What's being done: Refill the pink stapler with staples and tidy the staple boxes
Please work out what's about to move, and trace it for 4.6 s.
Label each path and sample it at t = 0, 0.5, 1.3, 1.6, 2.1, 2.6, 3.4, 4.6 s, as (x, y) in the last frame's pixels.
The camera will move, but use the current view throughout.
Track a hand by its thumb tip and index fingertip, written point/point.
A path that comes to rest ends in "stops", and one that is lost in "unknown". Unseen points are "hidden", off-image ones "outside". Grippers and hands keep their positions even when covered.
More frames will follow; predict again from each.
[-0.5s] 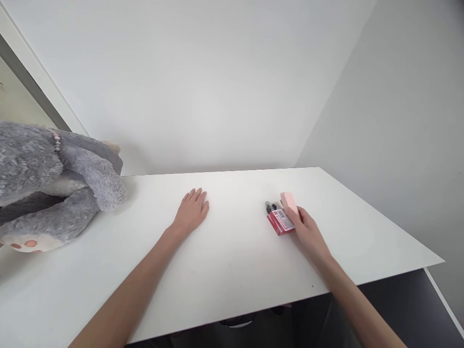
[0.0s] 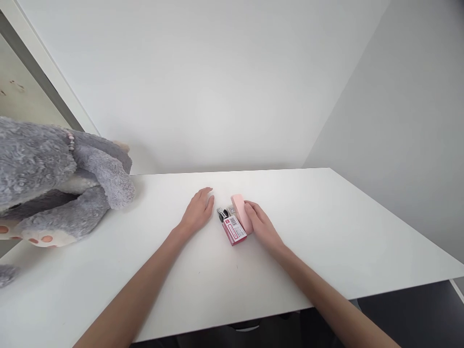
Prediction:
pink stapler: (242, 214) (241, 213) (243, 205) (242, 202) (243, 199) stops
red and white staple box: (235, 228) (234, 229) (233, 229) (233, 230) (235, 232) (249, 224) (249, 224) (234, 207)
red and white staple box: (231, 233) (231, 234) hidden hidden (234, 238) (227, 217) (197, 199) (189, 203)
red and white staple box: (228, 236) (229, 237) hidden hidden (232, 242) (224, 224) (223, 230) (214, 215)
left hand: (213, 197)/(213, 190) (221, 198)/(222, 210) (236, 254)/(236, 214) (236, 259)/(238, 212) (237, 250)/(235, 220) (231, 225)/(224, 204) (209, 204)/(206, 195) (225, 212)/(228, 205)
right hand: (246, 204)/(240, 203) (239, 199)/(229, 199) (240, 201)/(234, 194) (241, 200)/(233, 198) (242, 196)/(237, 193) (242, 196)/(237, 194) stops

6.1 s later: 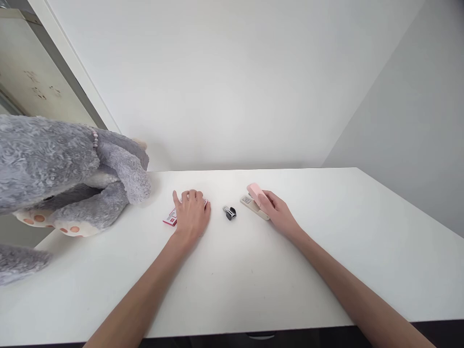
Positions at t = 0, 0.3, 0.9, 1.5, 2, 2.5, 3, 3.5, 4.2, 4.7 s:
pink stapler: (258, 199) (258, 199) (258, 199) (252, 206) (250, 210) (252, 210) (252, 211) (253, 214) stops
red and white staple box: (204, 203) (199, 207) (186, 211) (191, 210) stops
small black staple remover: (230, 213) (231, 215) (216, 207) (203, 201) stops
left hand: (208, 201)/(207, 197) (238, 219)/(243, 213) (202, 209)/(214, 199) (237, 213)/(240, 206) (242, 216)/(237, 221) (244, 219)/(238, 223) (245, 224)/(241, 225) (247, 229)/(243, 226) (246, 225)/(249, 225) (245, 225)/(244, 227)
right hand: (261, 194)/(254, 196) (260, 195)/(254, 196) (255, 202)/(254, 196) (251, 210)/(248, 206) (249, 215)/(246, 206) (248, 214)/(247, 209) (252, 210)/(249, 208) stops

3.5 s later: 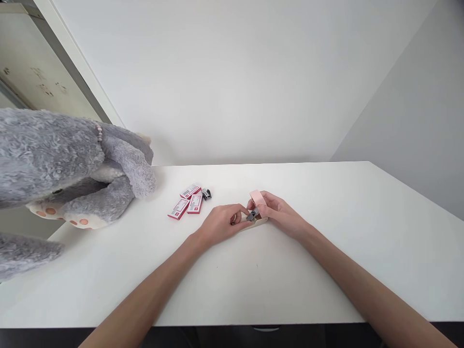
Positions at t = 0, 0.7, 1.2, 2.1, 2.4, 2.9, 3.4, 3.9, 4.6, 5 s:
pink stapler: (257, 208) (257, 209) (258, 209) (258, 209) (258, 210) (262, 200) (263, 198) (262, 198) (257, 195) (236, 189)
strip of metal staples: hidden hidden hidden (251, 218) (248, 214) (239, 201) (237, 205) (237, 205) (238, 208) (244, 209)
left hand: (251, 223)/(248, 221) (250, 219)/(253, 220) (249, 220)/(248, 221) (250, 219)/(248, 222) (249, 214)/(247, 216) (237, 195)/(234, 199) (239, 196)/(235, 200) (238, 196)/(236, 200) (241, 199)/(238, 202) (247, 204)/(243, 204)
right hand: (258, 206)/(252, 205) (257, 207)/(249, 203) (258, 207)/(250, 203) (260, 205)/(255, 206) (259, 207)/(254, 207) (260, 197)/(258, 192) (259, 196)/(259, 194) (258, 198)/(256, 194) (257, 199)/(257, 195) (255, 202)/(251, 196)

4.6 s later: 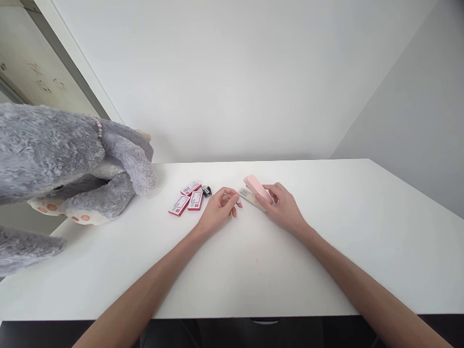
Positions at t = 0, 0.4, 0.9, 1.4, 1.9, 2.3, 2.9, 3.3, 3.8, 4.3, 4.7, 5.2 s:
pink stapler: (257, 191) (236, 185) (236, 185) (236, 185) (228, 180) (206, 175) (210, 179) stops
red and white staple box: (195, 200) (195, 200) (195, 200) (195, 200) (195, 200) (195, 200) (206, 203) (205, 204) (228, 202) (246, 215) (246, 209) (247, 206)
strip of metal staples: (239, 204) (244, 205) (248, 206) (255, 199) (262, 191) (262, 191) (262, 191) (262, 192) (264, 190) (265, 189) (265, 190) (262, 192)
left hand: (241, 195)/(238, 198) (247, 200)/(243, 201) (250, 205)/(246, 204) (245, 206)/(247, 203) (236, 205)/(245, 192) (225, 201)/(227, 180) (240, 211)/(244, 184) (240, 209)/(240, 190) (255, 221)/(260, 203) (255, 222)/(254, 199) (250, 212)/(245, 197) (252, 210)/(245, 189)
right hand: (257, 195)/(257, 191) (255, 198)/(251, 193) (249, 211)/(251, 210) (257, 200)/(258, 204) (264, 191)/(264, 197) (264, 191)/(265, 198) (264, 191)/(264, 198) (264, 192)/(264, 198) (266, 189)/(266, 195) (268, 188)/(267, 193) (266, 189)/(266, 194) (264, 192)/(263, 197)

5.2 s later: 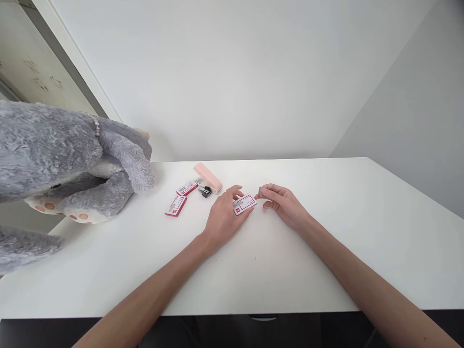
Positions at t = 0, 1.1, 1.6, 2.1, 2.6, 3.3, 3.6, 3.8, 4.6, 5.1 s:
red and white staple box: (244, 204) (244, 203) (252, 220) (250, 231) (250, 232) (250, 238) (250, 238) (251, 238) (251, 223) (252, 226)
strip of metal staples: (260, 190) (261, 190) (249, 207) hidden hidden hidden hidden hidden hidden hidden
left hand: (250, 209)/(243, 188) (256, 209)/(238, 189) (263, 227)/(246, 197) (263, 225)/(252, 201) (263, 226)/(252, 202) (268, 237)/(256, 202) (268, 236)/(256, 202) (269, 237)/(257, 202) (264, 218)/(254, 200) (262, 214)/(254, 199)
right hand: (262, 190)/(261, 195) (261, 189)/(262, 194) (252, 213)/(253, 214) (249, 213)/(250, 216) (249, 213)/(249, 212) (249, 216)/(244, 220) (248, 217)/(243, 225) (248, 218)/(242, 225) (252, 204)/(245, 205) (253, 205)/(242, 211)

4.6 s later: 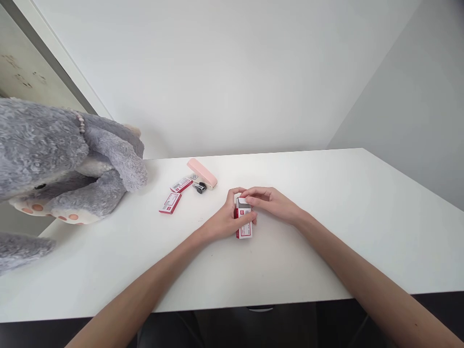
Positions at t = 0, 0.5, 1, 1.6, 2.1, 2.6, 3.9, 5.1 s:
pink stapler: (202, 173) (202, 173) (202, 173) (202, 173) (202, 173) (202, 174) (252, 190) (250, 196)
red and white staple box: (244, 218) (245, 222) (241, 216) (243, 205) (272, 177) (286, 177) stops
left hand: (258, 213)/(248, 195) (257, 208)/(248, 194) (247, 197)/(240, 189) (242, 190)/(237, 187) (234, 198)/(235, 192) (212, 186)/(194, 166) (237, 196)/(238, 189) (249, 210)/(237, 214)
right hand: (246, 199)/(240, 201) (247, 200)/(237, 207) (245, 222)/(233, 195) (243, 219)/(237, 195) (266, 182)/(277, 171) (277, 181)/(294, 171) (248, 194)/(245, 188) (249, 199)/(242, 193)

